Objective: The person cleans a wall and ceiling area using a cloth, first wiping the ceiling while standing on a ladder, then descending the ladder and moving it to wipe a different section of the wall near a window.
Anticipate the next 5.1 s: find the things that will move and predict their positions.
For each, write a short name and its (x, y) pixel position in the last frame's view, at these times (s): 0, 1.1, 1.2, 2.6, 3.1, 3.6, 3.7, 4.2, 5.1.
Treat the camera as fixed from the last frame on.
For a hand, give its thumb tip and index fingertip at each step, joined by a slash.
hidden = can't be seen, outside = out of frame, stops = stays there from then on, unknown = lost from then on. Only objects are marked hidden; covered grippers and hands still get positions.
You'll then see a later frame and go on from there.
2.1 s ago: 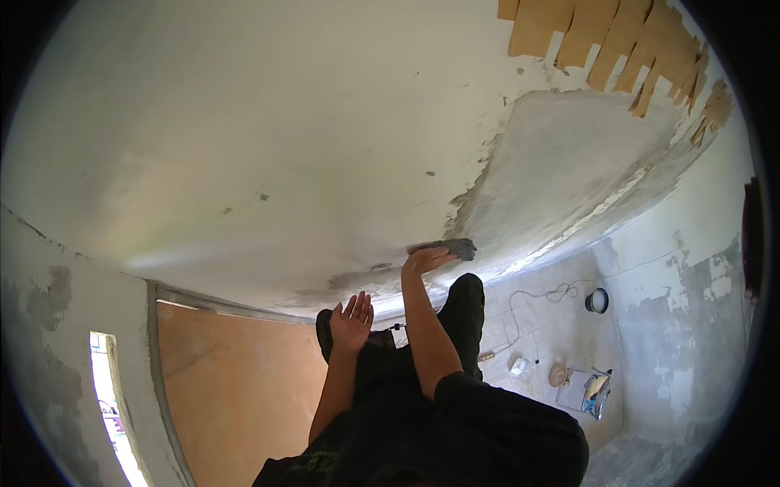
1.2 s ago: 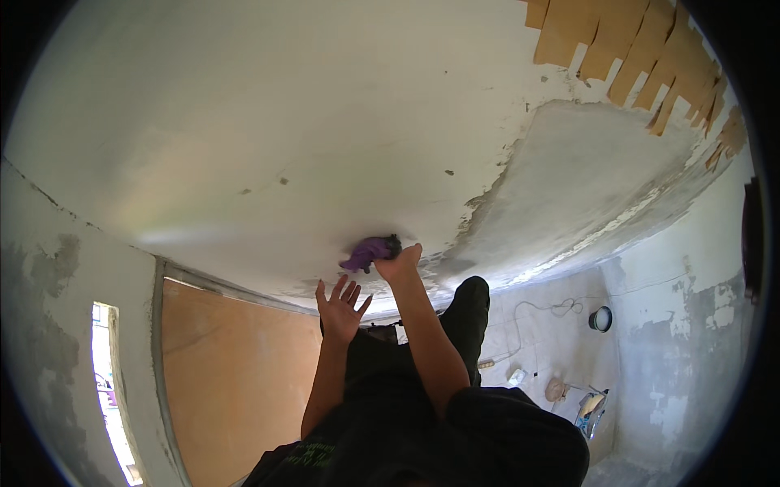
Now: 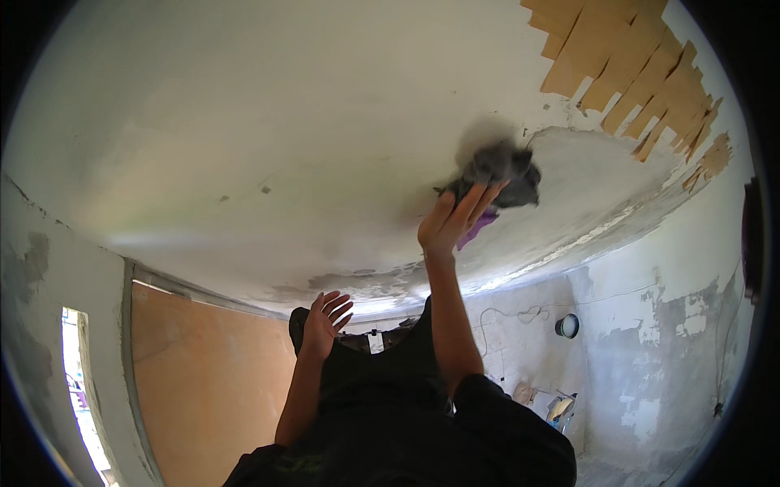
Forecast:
purple and dark grey cloth bundle: (492, 185) (330, 259) (326, 261) (315, 237) (264, 163) (292, 246) (274, 233) (242, 110) (342, 266)
left hand: (320, 296)/(338, 294) (307, 293)/(320, 289) (307, 290)/(320, 286) (313, 232)/(291, 246) (304, 153)/(234, 156) (296, 244)/(271, 241) (278, 230)/(249, 227) (286, 118)/(210, 99) (316, 269)/(322, 256)
right hand: (446, 194)/(488, 173) (364, 245)/(342, 238) (365, 244)/(342, 236) (418, 265)/(400, 260) (443, 286)/(439, 282) (436, 296)/(433, 291) (439, 299)/(436, 293) (425, 281)/(424, 274) (446, 303)/(444, 297)

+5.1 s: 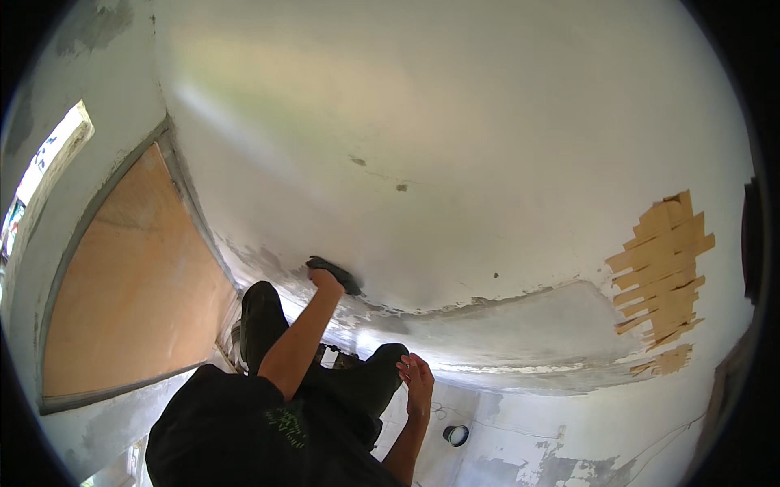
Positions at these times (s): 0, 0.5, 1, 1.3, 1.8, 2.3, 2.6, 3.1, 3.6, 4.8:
purple and dark grey cloth bundle: (334, 274) (367, 170) (310, 267) (292, 264) (364, 141) (262, 214) (257, 192) (364, 11) (244, 205) (264, 176)
left hand: (311, 262)/(322, 254) (405, 186)/(367, 149) (272, 252)/(279, 247) (275, 248)/(283, 237) (383, 163)/(370, 125) (250, 211)/(261, 202) (249, 180)/(261, 175) (399, 22)/outside (230, 201)/(246, 198) (278, 172)/(255, 160)
right hand: (413, 359)/(410, 354) (413, 334)/(415, 326) (397, 344)/(396, 336) (399, 340)/(399, 332) (433, 201)/(428, 194) (423, 169)/(411, 157) (423, 166)/(411, 154) (428, 167)/(419, 153) (433, 166)/(420, 151) (294, 165)/(285, 160)

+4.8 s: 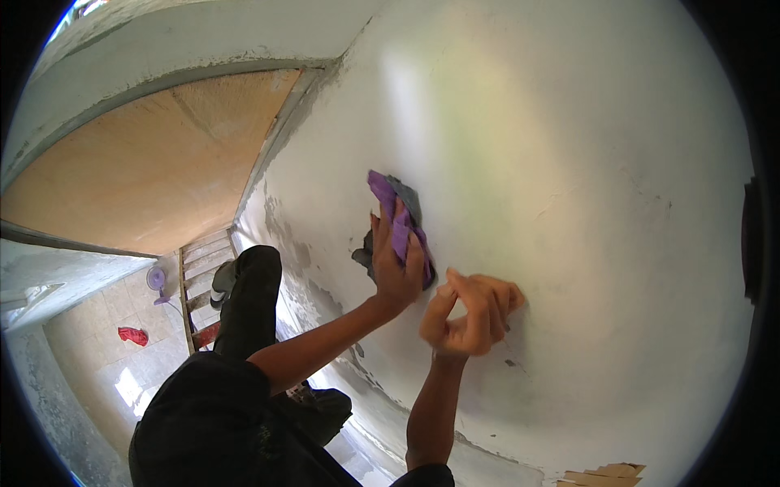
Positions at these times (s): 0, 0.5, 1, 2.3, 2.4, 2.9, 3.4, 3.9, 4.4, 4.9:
purple and dark grey cloth bundle: (396, 228) (313, 166) (281, 191) (281, 209) (280, 214) (342, 265) (291, 169) (286, 186) (420, 141) (355, 82)
left hand: (414, 239)/(400, 202) (303, 144)/(309, 152) (271, 169)/(279, 176) (277, 193)/(285, 196) (277, 203)/(285, 205) (350, 262)/(339, 253) (298, 161)/(303, 166) (285, 173)/(293, 178) (430, 179)/(430, 129) (370, 91)/(358, 67)
right hand: (462, 284)/(461, 275) (461, 257)/(456, 245) (455, 260)/(462, 256) (459, 252)/(470, 256) (455, 254)/(467, 259) (456, 252)/(464, 256) (459, 250)/(467, 253) (456, 253)/(464, 256) (459, 261)/(464, 258) (455, 257)/(461, 249)

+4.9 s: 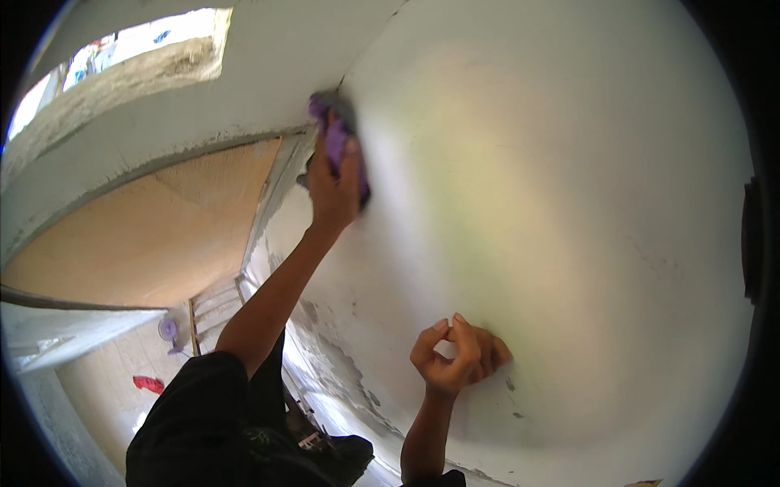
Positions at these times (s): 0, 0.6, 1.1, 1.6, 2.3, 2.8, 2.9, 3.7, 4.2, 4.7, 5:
purple and dark grey cloth bundle: (339, 144) (494, 69) (403, 224) (369, 192) (428, 316) (342, 298) (334, 296) (279, 267) (274, 252) (333, 350) (352, 377)
left hand: (355, 153)/(340, 126) (535, 93)/(519, 53) (425, 245)/(426, 210) (384, 162)/(379, 160) (446, 344)/(450, 328) (371, 314)/(364, 295) (354, 306)/(345, 285) (276, 252)/(286, 257) (277, 244)/(285, 252) (333, 335)/(342, 335) (350, 364)/(358, 372)
right hand: (456, 323)/(461, 319) (449, 318)/(446, 315) (468, 368)/(468, 373) (529, 413)/(528, 413) (530, 407)/(526, 403) (484, 415)/(479, 412) (429, 391)/(426, 389) (365, 346)/(364, 348) (366, 344)/(364, 344) (361, 326)/(353, 325) (362, 402)/(365, 398)

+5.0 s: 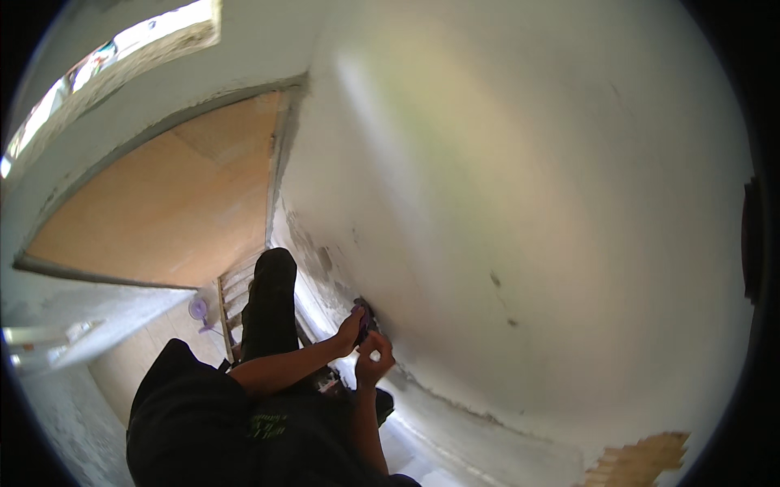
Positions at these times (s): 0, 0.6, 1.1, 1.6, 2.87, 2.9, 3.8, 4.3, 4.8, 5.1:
purple and dark grey cloth bundle: (364, 320) (367, 370) (361, 369) (353, 360) stops
left hand: (362, 307)/(371, 315) (377, 367)/(376, 358) (347, 352)/(345, 340) (336, 352)/(335, 344) stops
right hand: (370, 338)/(373, 333) (381, 376)/(381, 363) (368, 368)/(373, 364) (361, 365)/(368, 363) (355, 355)/(361, 355) stops

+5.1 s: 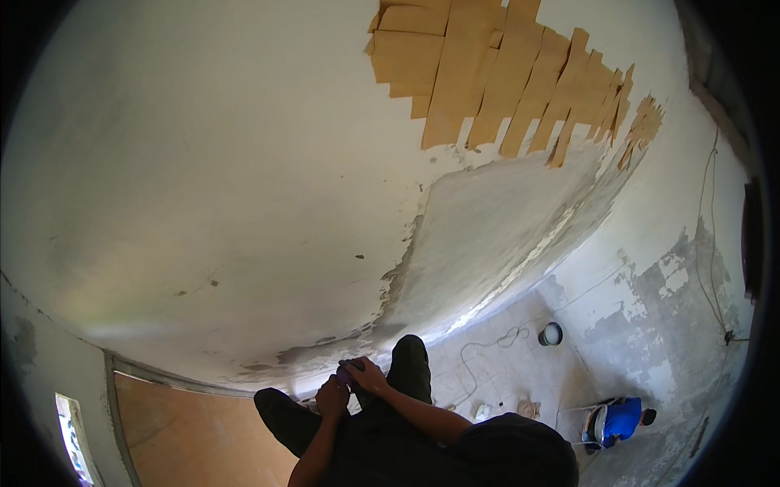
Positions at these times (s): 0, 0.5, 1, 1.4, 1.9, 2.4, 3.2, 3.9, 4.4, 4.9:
left hand: (342, 382)/(337, 383) (342, 380)/(336, 386) (330, 378)/(329, 379) (311, 399)/(311, 403) (289, 407)/(293, 407) (290, 404)/(294, 405) (341, 397)/(335, 394) (338, 397)/(321, 404) (347, 395)/(331, 403) (340, 393)/(324, 402)
right hand: (346, 367)/(354, 361) (345, 366)/(354, 361) (352, 368)/(363, 366) (328, 364)/(332, 375) (309, 369)/(315, 374) (345, 373)/(351, 370) (354, 372)/(356, 364) (352, 378)/(353, 369) (350, 383)/(352, 372) (354, 376)/(351, 367)

